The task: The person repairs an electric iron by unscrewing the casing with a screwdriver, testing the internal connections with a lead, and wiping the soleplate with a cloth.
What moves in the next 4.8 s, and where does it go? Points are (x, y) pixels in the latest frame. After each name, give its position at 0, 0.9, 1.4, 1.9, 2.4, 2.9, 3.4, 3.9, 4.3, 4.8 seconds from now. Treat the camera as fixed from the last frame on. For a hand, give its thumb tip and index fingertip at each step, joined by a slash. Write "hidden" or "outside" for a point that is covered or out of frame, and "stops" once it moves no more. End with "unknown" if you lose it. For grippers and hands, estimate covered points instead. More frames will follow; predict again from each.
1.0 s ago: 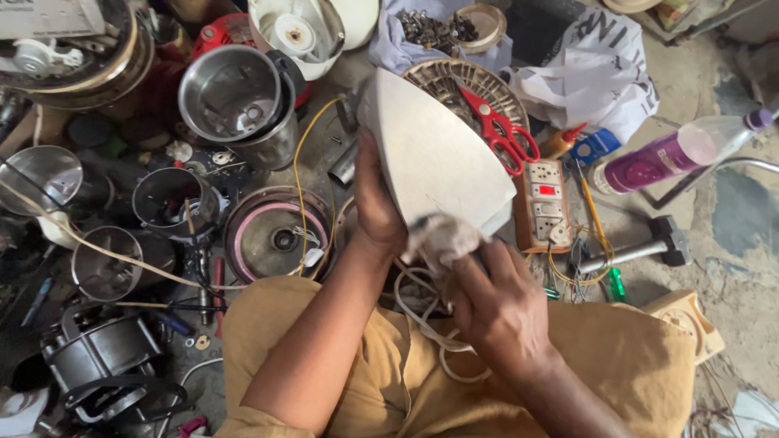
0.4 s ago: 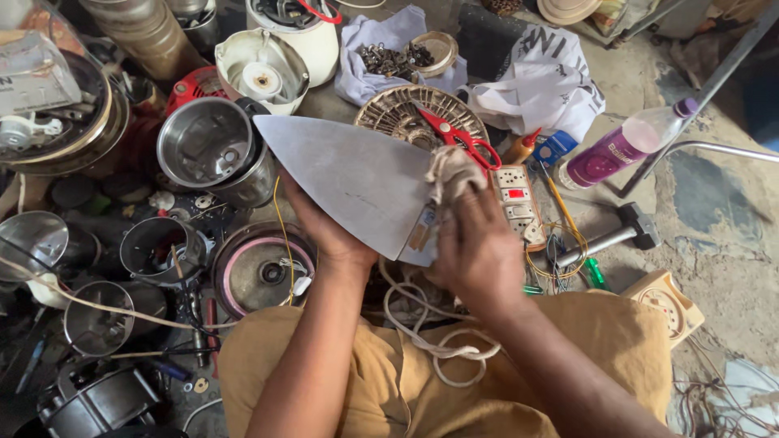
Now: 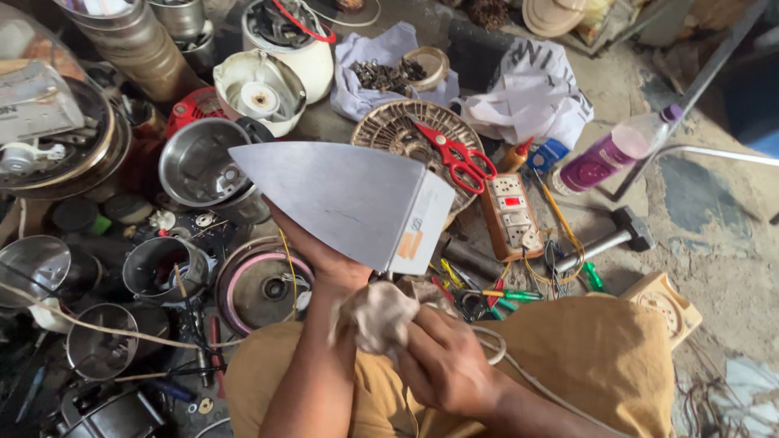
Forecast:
white electric iron: (349, 204) (439, 218) (469, 183) (429, 219) (428, 222) (426, 205) (429, 195) (489, 214) (501, 198) (537, 187)
dirty beige cloth: (380, 314) (436, 315) (481, 290) (485, 221) (424, 212) (408, 219) (461, 268) (500, 299) (506, 295) (514, 290)
left hand: (270, 193)/(321, 155) (426, 215)/(451, 199) (470, 225)/(427, 180) (432, 225)/(419, 200) (431, 239)/(421, 202) (430, 228)/(410, 195) (424, 212)/(409, 179) (498, 220)/(477, 173) (491, 212)/(479, 196) (496, 222)/(479, 185)
right hand: (403, 343)/(395, 322) (432, 259)/(435, 236) (473, 221)/(488, 202) (483, 232)/(483, 203) (422, 217)/(428, 183) (426, 231)/(426, 198) (469, 270)/(463, 244) (484, 240)/(488, 213) (544, 204)/(517, 194) (560, 231)/(545, 214)

